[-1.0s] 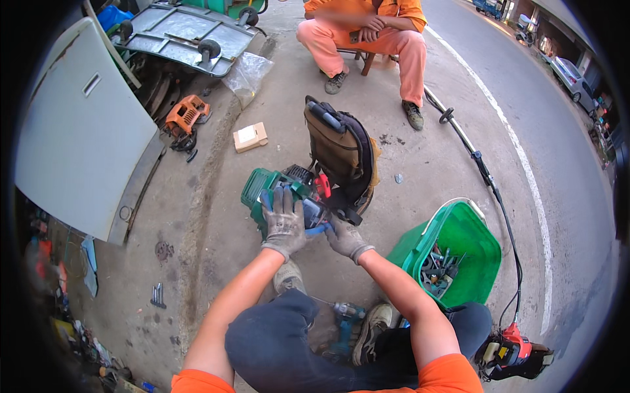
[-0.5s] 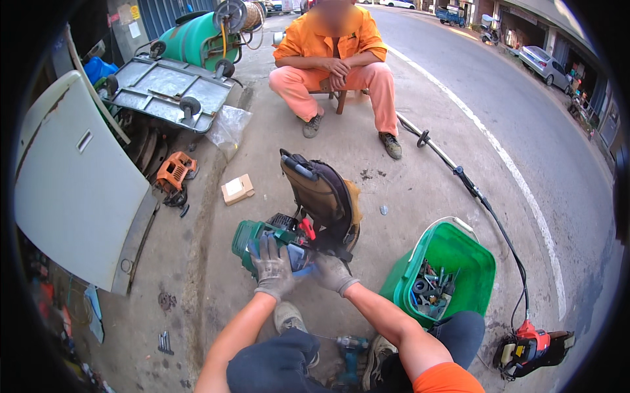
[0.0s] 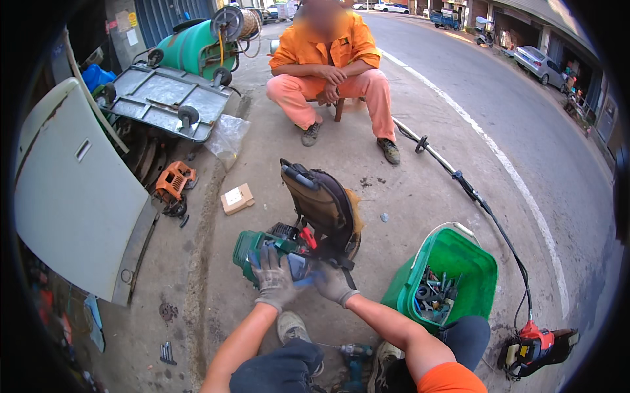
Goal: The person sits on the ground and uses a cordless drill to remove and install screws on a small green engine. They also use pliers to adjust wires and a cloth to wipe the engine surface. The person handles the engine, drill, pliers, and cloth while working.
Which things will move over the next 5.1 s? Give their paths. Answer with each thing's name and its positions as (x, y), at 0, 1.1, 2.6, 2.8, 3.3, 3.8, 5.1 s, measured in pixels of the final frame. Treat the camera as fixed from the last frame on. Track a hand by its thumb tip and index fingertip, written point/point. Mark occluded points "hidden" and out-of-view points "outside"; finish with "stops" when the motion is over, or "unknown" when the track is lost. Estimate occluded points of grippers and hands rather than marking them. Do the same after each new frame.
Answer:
left hand: (310, 282)/(282, 255) (307, 283)/(290, 256) (304, 279)/(314, 250) (309, 275)/(320, 252) (303, 285)/(317, 247) (290, 287)/(295, 244) unknown
right hand: (315, 277)/(316, 272) (320, 268)/(316, 271) (327, 275)/(326, 286) (324, 287)/(323, 297) (328, 262)/(332, 256) (302, 255)/(306, 247) (303, 265)/(309, 242)

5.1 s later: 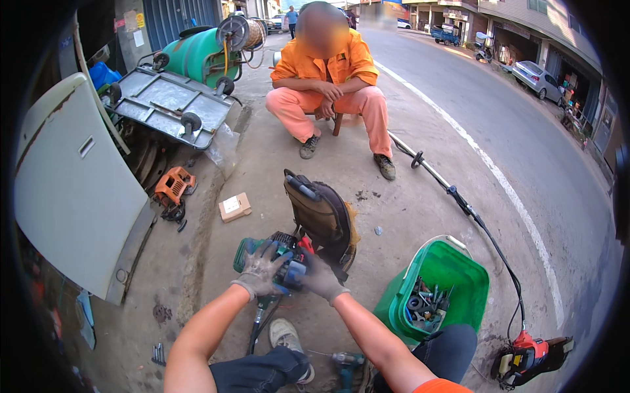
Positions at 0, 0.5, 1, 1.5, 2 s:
right hand: (295, 274)/(302, 252) (296, 271)/(299, 255) (297, 276)/(300, 256) (329, 281)/(332, 282) (313, 387)/(314, 385)

